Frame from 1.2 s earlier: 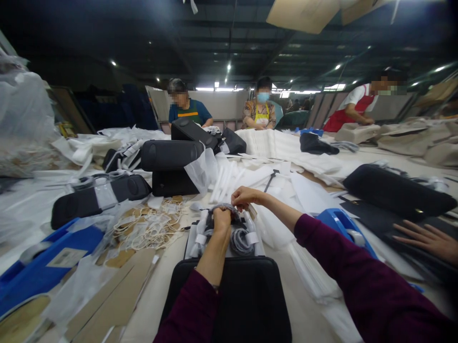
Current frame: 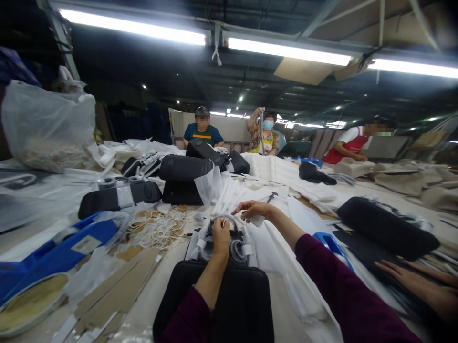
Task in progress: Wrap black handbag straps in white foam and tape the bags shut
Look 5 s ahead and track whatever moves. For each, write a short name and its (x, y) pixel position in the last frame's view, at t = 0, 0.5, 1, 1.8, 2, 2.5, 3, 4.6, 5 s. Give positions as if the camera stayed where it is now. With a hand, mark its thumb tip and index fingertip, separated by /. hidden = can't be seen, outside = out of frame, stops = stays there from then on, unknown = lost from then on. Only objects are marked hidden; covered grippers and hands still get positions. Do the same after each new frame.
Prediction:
black handbag with wrapped straps: (216, 289) (217, 288) (217, 288) (217, 288) (217, 288) (217, 288) (217, 288) (217, 281) (220, 270)
small brown hang tag: hidden (236, 212) (233, 215) (230, 219) (231, 217) (237, 219) (256, 214) hidden hidden
left hand: (229, 220)/(227, 223) (235, 227)/(232, 211) (223, 219)/(222, 216) (221, 220)/(218, 213) (224, 221)/(226, 212) (231, 220)/(234, 219) (232, 229)/(243, 224) (229, 230)/(228, 232) (225, 230)/(228, 231)
right hand: (245, 219)/(239, 213) (233, 197)/(232, 206) (233, 214)/(238, 215) (232, 219)/(234, 220) (231, 221)/(233, 222) (236, 224)/(236, 221) (256, 212)/(253, 213) (302, 264)/(302, 277) (301, 259)/(293, 261)

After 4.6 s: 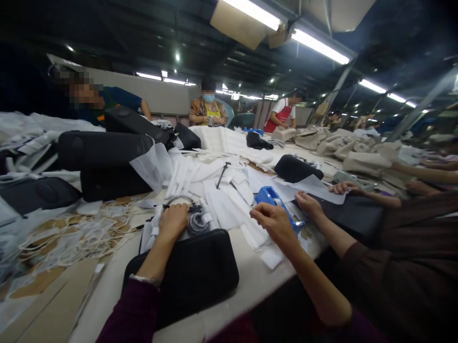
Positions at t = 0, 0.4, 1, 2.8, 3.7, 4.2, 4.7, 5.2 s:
black handbag with wrapped straps: (183, 259) (184, 249) (185, 257) (186, 263) (175, 265) (182, 276) (188, 252) (181, 256)
translucent white wrapping strip: hidden hidden (255, 232) (298, 304) hidden hidden hidden outside
left hand: (186, 209)/(187, 211) (182, 211)/(186, 211) (186, 209)/(186, 210) (192, 208)/(191, 214) (174, 203)/(180, 207) (168, 209)/(178, 209) (167, 206)/(170, 206) (168, 209)/(171, 210)
right hand: (252, 215)/(253, 224) (252, 212)/(247, 215) (245, 210)/(237, 206) (287, 288)/(282, 271) unknown

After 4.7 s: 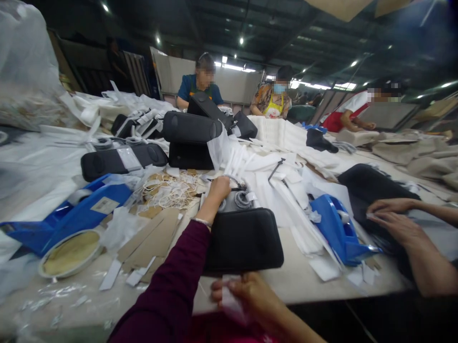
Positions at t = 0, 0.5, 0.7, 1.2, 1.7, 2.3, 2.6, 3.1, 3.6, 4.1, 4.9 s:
black handbag with wrapped straps: (240, 229) (234, 229) (234, 233) (232, 232) (232, 231) (233, 233) (234, 233) (236, 235) (232, 236) (233, 233) (235, 236)
translucent white wrapping strip: hidden (238, 298) (238, 298) (238, 298) (238, 298) (238, 298) (238, 298) (239, 171) (233, 171) (235, 204) (236, 226)
left hand: (227, 185)/(228, 186) (229, 188)/(230, 189) (227, 186)/(229, 188) (229, 181)/(231, 185) (230, 179)/(233, 184) (213, 189)/(219, 184) (212, 189)/(219, 184) (224, 190)/(229, 190) (227, 191)/(228, 194) (221, 192)/(226, 192) (228, 198)/(231, 198)

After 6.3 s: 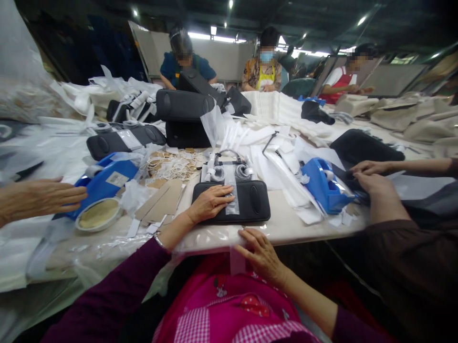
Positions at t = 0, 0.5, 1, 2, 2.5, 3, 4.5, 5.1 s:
translucent white wrapping strip: (231, 191) (235, 246) (231, 207) (229, 200) (230, 198) hidden (232, 204) (231, 202)
piece of clear tape: hidden hidden hidden hidden hidden (354, 202) (229, 175) (229, 178)
left hand: (227, 205)/(237, 200) (229, 209)/(236, 199) (222, 205)/(228, 198) (226, 204)/(235, 193) (223, 200)/(236, 193) unknown
right hand: (248, 256)/(236, 249) (242, 267)/(233, 271) (232, 183)/(232, 188) (340, 161)/(338, 161) unknown

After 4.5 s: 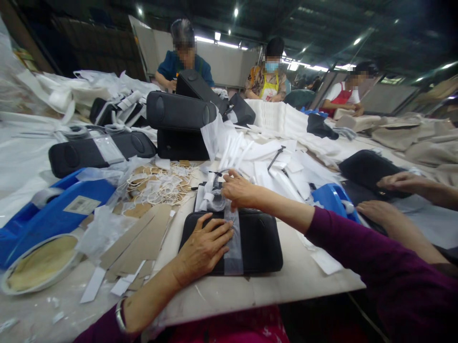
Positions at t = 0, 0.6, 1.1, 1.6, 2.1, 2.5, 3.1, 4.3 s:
black handbag with wrapped straps: (230, 232) (230, 232) (230, 232) (230, 232) (235, 236) (234, 233) (231, 237) (219, 216)
translucent white wrapping strip: (233, 243) (233, 241) (233, 243) (233, 243) (233, 243) (233, 243) (232, 241) (228, 207)
left hand: (229, 248)/(237, 236) (229, 248)/(238, 237) (218, 215)/(223, 209) (216, 202)/(220, 197) (234, 216)/(238, 206) (235, 217)/(237, 210) (198, 215)/(195, 207) (184, 241)/(174, 211)
right hand: (230, 208)/(229, 200) (242, 206)/(231, 203) (236, 230)/(224, 222) (232, 226)/(225, 211) (249, 209)/(245, 196) (254, 201)/(250, 187) (272, 223)/(263, 228) (244, 190)/(243, 172)

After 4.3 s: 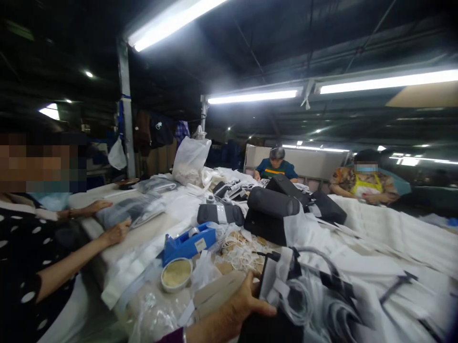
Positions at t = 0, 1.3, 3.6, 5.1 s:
black handbag with wrapped straps: (304, 319) (222, 202) hidden hidden
translucent white wrapping strip: (315, 314) (223, 203) hidden hidden
thin white wrapping sheet: (296, 227) (304, 221) outside outside
left hand: (273, 315)/(264, 280) (229, 192)/(224, 189) (369, 264)/(359, 252) unknown
right hand: (339, 303)/(336, 279) (290, 232)/(284, 228) outside outside

